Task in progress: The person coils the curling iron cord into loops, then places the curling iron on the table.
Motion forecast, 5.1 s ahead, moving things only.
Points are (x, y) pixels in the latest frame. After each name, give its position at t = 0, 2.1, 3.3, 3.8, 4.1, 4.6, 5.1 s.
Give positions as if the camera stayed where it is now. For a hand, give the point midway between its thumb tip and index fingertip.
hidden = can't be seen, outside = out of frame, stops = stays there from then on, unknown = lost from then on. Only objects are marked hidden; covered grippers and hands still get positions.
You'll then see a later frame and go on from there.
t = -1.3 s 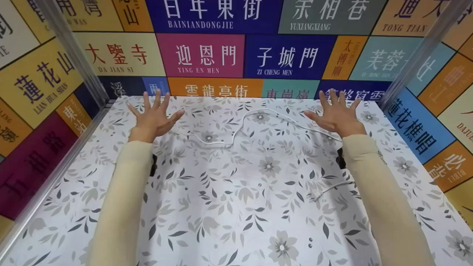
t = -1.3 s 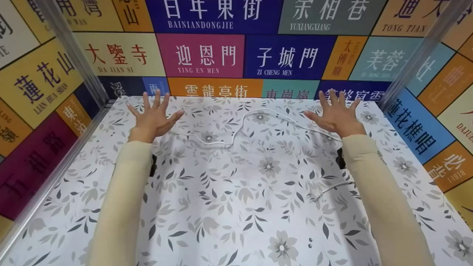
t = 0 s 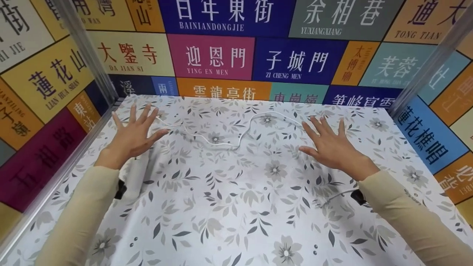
white curling iron with cord: (137, 170) (145, 157) (199, 133) (211, 124) (217, 117) (212, 118) (213, 131)
left hand: (168, 117) (147, 158) (201, 128) (215, 119) (219, 114) (213, 115) (214, 126)
right hand: (306, 130) (353, 181) (290, 144) (260, 125) (249, 118) (250, 129) (250, 139)

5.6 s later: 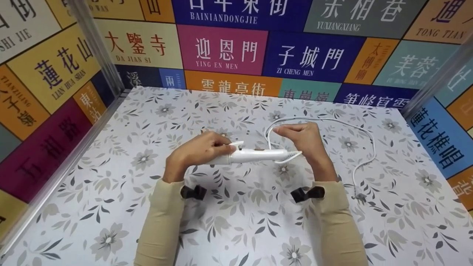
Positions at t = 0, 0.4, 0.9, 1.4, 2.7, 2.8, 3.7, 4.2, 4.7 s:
white curling iron with cord: (236, 156) (232, 146) (218, 131) (221, 138) (231, 144) (229, 140) (224, 137) (232, 150) (235, 156)
left hand: (236, 149) (233, 138) (216, 127) (219, 133) (236, 141) (233, 139) (227, 136) (235, 144) (237, 155)
right hand: (278, 126) (274, 126) (268, 139) (276, 139) (269, 133) (268, 137) (262, 146) (273, 139) (274, 134)

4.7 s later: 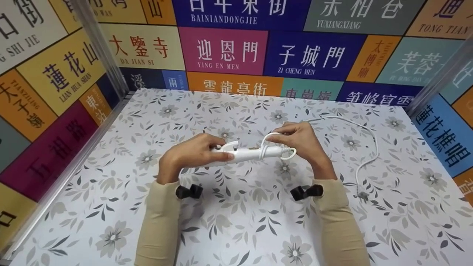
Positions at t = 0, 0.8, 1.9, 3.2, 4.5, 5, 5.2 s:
white curling iron with cord: (235, 155) (231, 145) (235, 133) (235, 134) (243, 159) (241, 151) (239, 142)
left hand: (237, 154) (235, 142) (240, 126) (241, 132) (247, 155) (247, 145) (244, 138)

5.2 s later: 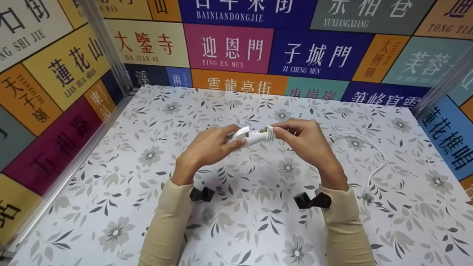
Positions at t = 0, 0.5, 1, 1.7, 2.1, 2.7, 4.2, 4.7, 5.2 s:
white curling iron with cord: (242, 140) (237, 132) (234, 128) (238, 132) (241, 143) (244, 155) (233, 125) (236, 126) (243, 143)
left hand: (248, 137) (241, 126) (240, 121) (242, 124) (246, 137) (248, 151) (236, 117) (239, 117) (246, 135)
right hand: (277, 127) (270, 127) (267, 135) (273, 141) (280, 131) (280, 129) (263, 135) (268, 138) (281, 132)

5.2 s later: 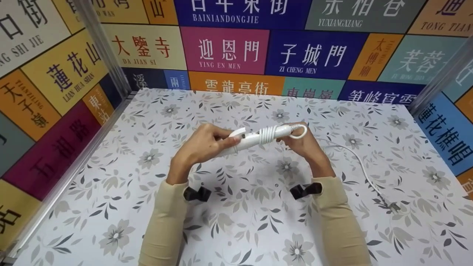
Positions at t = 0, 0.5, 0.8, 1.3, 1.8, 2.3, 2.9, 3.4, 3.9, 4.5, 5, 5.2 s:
white curling iron with cord: (241, 143) (245, 159) (246, 158) (245, 149) (238, 133) (228, 123) (226, 121) (234, 138) (240, 156) (246, 157) (243, 140) (241, 135)
left hand: (244, 135) (250, 154) (250, 154) (250, 146) (240, 127) (229, 116) (228, 114) (237, 131) (244, 149) (253, 151) (250, 132) (246, 127)
right hand: (279, 132) (278, 140) (274, 139) (272, 129) (268, 125) (261, 130) (261, 138) (267, 138) (268, 139) (273, 138) (270, 128) (268, 130)

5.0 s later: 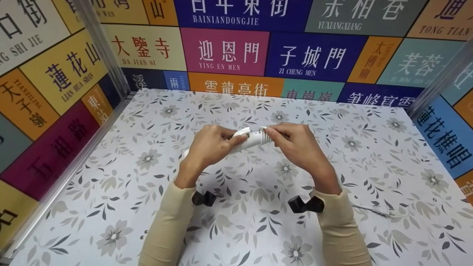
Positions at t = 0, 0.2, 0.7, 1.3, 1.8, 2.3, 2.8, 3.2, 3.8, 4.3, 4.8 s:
white curling iron with cord: (242, 142) (240, 137) (234, 127) (222, 117) (231, 124) (241, 150) (247, 160) (244, 155) (239, 136) (235, 128) (226, 117)
left hand: (249, 134) (245, 129) (235, 119) (223, 107) (233, 116) (245, 142) (253, 152) (251, 148) (242, 128) (237, 120) (225, 111)
right hand: (269, 130) (267, 132) (258, 137) (256, 137) (265, 131) (270, 128) (274, 139) (268, 136) (262, 130) (258, 133) (256, 137)

